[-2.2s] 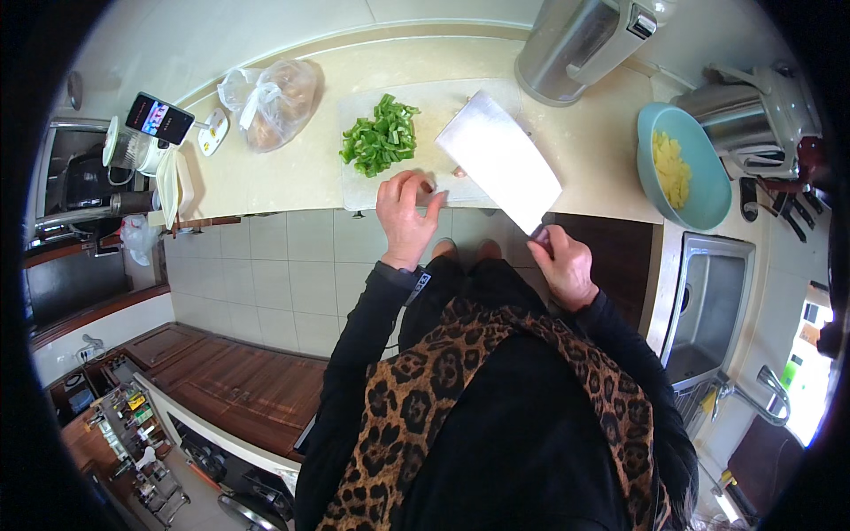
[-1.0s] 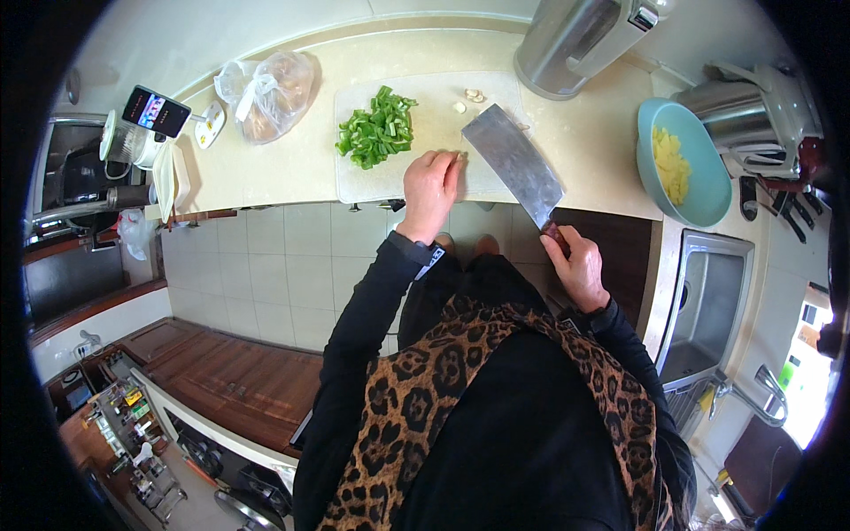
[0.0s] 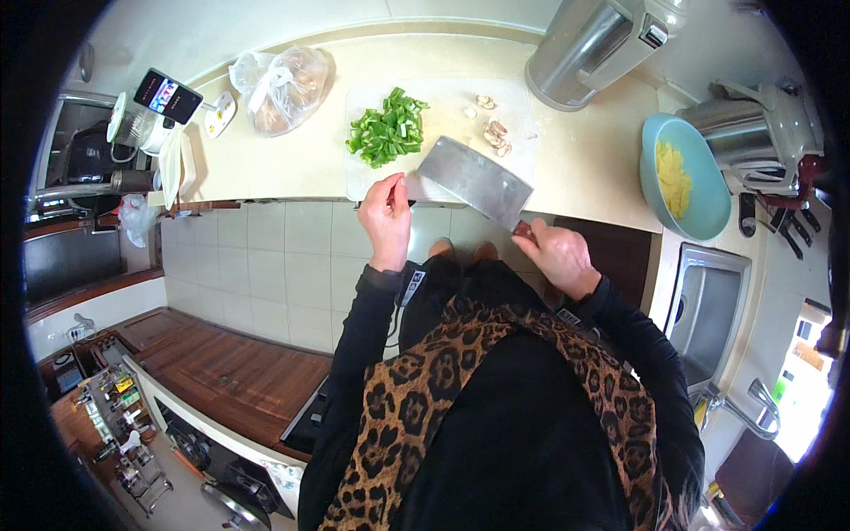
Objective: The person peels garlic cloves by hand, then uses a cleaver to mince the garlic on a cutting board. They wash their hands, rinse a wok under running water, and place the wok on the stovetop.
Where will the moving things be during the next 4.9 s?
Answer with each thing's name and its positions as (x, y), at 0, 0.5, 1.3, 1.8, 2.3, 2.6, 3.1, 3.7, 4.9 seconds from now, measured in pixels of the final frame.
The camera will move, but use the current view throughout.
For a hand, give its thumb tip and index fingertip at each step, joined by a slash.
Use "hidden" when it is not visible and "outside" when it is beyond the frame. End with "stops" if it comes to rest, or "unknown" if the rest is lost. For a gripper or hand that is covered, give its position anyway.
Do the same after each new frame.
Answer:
steel cleaver with wooden handle: (483, 189) (570, 164) (575, 152) stops
plump garlic clove: (458, 165) (456, 165) (474, 150) (463, 138) (449, 139) (444, 130) (442, 126) (442, 130) (443, 134)
left hand: (402, 181)/(402, 175) (457, 171)/(455, 152) (479, 147)/(479, 144) (461, 139)/(467, 134) (454, 134)/(458, 140) (446, 126)/(449, 128) (440, 124)/(446, 131) (457, 130)/(460, 141) (427, 139)/(420, 147)
right hand: (517, 243)/(539, 237) (596, 217)/(607, 214) (512, 161)/(512, 142) (473, 142)/(469, 126) (465, 143)/(461, 128) (459, 133)/(451, 120) (464, 123)/(459, 118) (467, 130)/(466, 123) (461, 148)/(456, 131)

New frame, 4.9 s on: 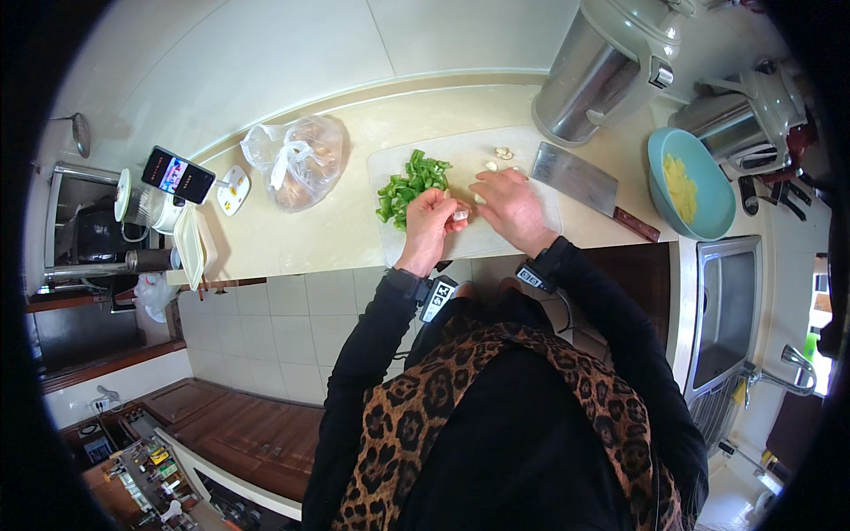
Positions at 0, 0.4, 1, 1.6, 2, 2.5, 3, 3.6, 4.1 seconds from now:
garlic clove: (503, 153) (501, 151) (489, 171) (484, 172) (495, 158) (490, 166) stops
garlic clove: (518, 179) (518, 179) (518, 179) (518, 179) (518, 179) (518, 179) (519, 171) (508, 170) (503, 168)
bunch of papery garlic skins: (460, 215) (469, 211) (476, 197) (470, 192) (466, 189) (464, 206) (470, 187) hidden hidden
left hand: (454, 198)/(449, 207) (466, 189)/(464, 197) (481, 171)/(486, 176) (473, 172)/(478, 176) (455, 178)/(460, 184) (461, 190)/(458, 197) (491, 182)/(495, 181) (501, 174)/(507, 174) (495, 168)/(502, 171)
right hand: (487, 201)/(481, 186) (508, 158)/(505, 147) (503, 177)/(499, 165) (492, 171)/(487, 165) (499, 162)/(496, 158) (531, 171)/(528, 164) (528, 180)/(526, 170) (514, 179)/(507, 158) (513, 176)/(506, 158)

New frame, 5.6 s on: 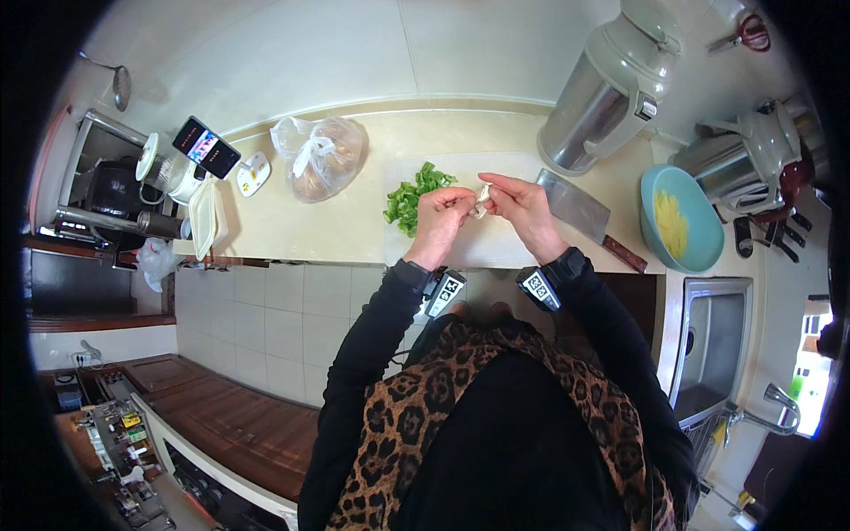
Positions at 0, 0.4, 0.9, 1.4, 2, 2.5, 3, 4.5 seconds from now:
garlic clove: (483, 194) (485, 202) (475, 207) (472, 193) (483, 167) stops
small garlic clove: hidden hidden hidden hidden (514, 207) (515, 205) (497, 195) (478, 200)
bunch of papery garlic skins: hidden hidden hidden (464, 214) (448, 227) (466, 229) (484, 216) hidden
left hand: (473, 199)/(479, 199) (477, 205)/(483, 204) (468, 207)/(472, 205) (459, 204)/(462, 208) (451, 213)/(447, 218) (468, 214)/(465, 217) (488, 198)/(492, 197) (475, 207)/(476, 204)
right hand: (492, 190)/(481, 179) (489, 197)/(477, 189) (482, 204)/(473, 200) (492, 194)/(481, 191) (525, 187)/(522, 181) (518, 198)/(520, 196) (507, 195)/(509, 191) (484, 193)/(478, 201)

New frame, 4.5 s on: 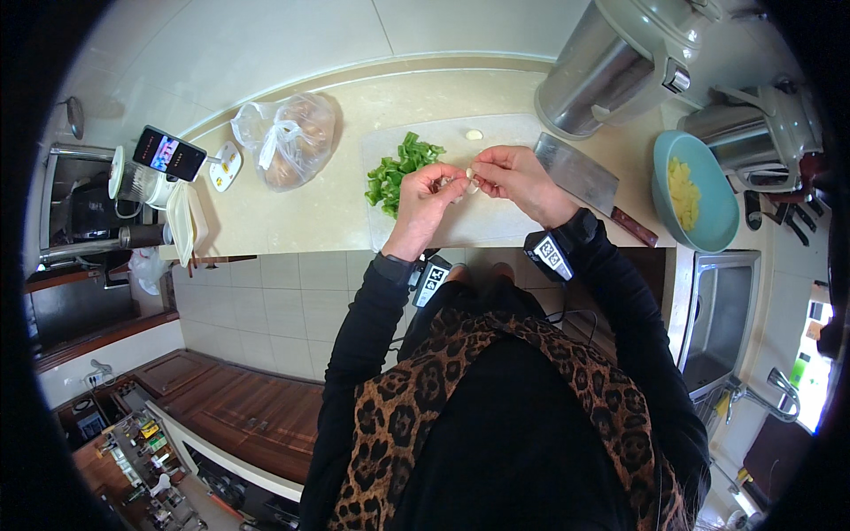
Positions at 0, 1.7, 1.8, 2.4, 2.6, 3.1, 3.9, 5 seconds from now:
small garlic clove: (470, 174) (475, 149) (475, 149) (475, 149) (475, 149) (475, 149) (475, 149) hidden
garlic clove: hidden hidden hidden (509, 178) (509, 178) (498, 174) (482, 163) (466, 153)
bunch of papery garlic skins: hidden (480, 214) (482, 213) (476, 218) (478, 221) (479, 207) (473, 195) (476, 203)
left hand: (467, 182)/(468, 179) (486, 188)/(490, 192) (489, 186)/(494, 190) (481, 192)/(483, 202) (488, 195)/(490, 200) (487, 183)/(486, 185) (473, 170)/(478, 179) (477, 182)/(475, 185)
right hand: (476, 165)/(470, 175) (498, 180)/(498, 176) (499, 182)/(498, 178) (520, 169)/(518, 165) (512, 170)/(511, 165) (508, 164)/(508, 160) (495, 159)/(494, 158) (513, 162)/(510, 162)

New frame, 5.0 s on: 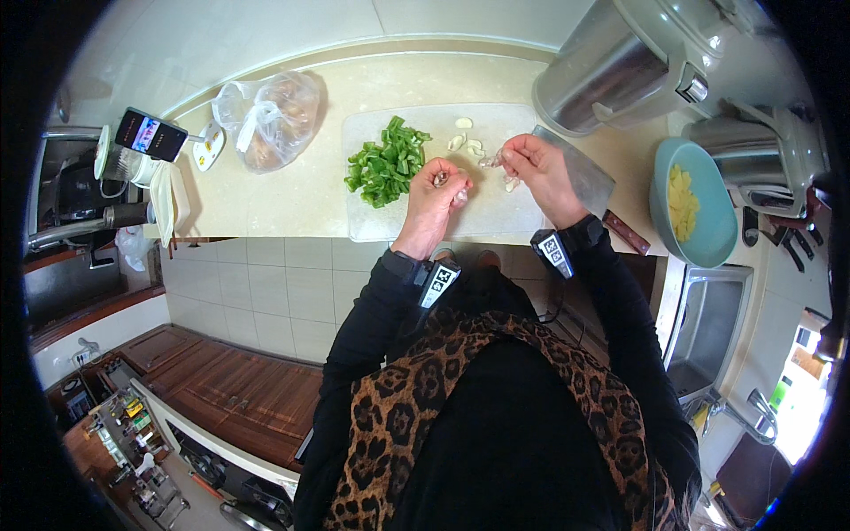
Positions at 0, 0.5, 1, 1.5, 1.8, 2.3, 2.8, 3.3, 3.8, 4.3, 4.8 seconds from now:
bunch of papery garlic skins: (461, 195) (460, 206) (427, 212) (428, 208) (429, 202) (448, 199) (475, 231) (468, 225) (468, 218) (480, 198) (470, 195)
left hand: (464, 173)/(461, 176) (458, 176)/(470, 181) (425, 183)/(432, 188) (431, 179)/(438, 183) (434, 174)/(441, 182) (450, 172)/(461, 174) (477, 205)/(483, 207) (472, 198)/(472, 208) (474, 192)/(478, 198) (483, 170)/(491, 177) (469, 168)/(481, 176)
right hand: (503, 154)/(500, 154) (473, 186)/(472, 176) (461, 146)/(457, 139) (462, 142)/(466, 141) (466, 134)/(469, 132) (474, 160)/(472, 157) (499, 212)/(496, 207) (518, 178)/(512, 169) (507, 173)/(511, 168) (501, 166)/(503, 163) (487, 168)/(488, 162)

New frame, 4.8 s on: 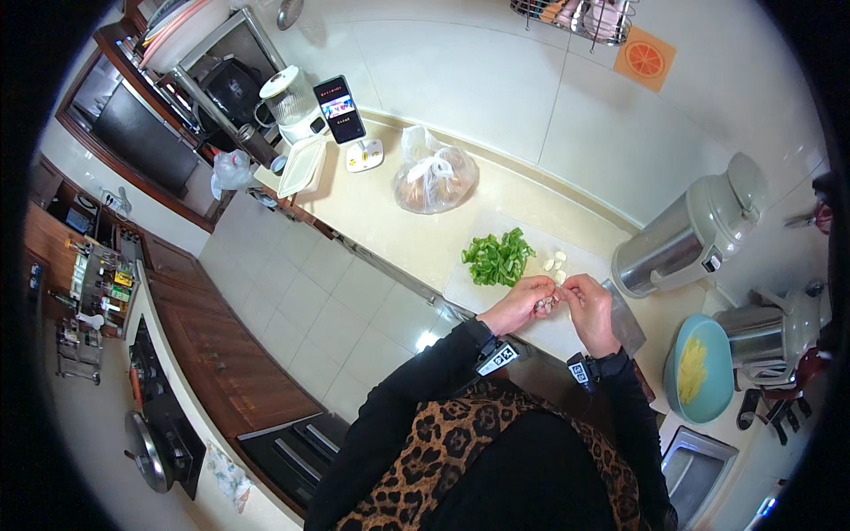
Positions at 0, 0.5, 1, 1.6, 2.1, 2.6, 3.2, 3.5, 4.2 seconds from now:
right hand: (566, 291)/(568, 287) (561, 292)/(562, 287) (558, 283)/(556, 274) (552, 284)/(552, 277) (553, 281)/(554, 275) stops

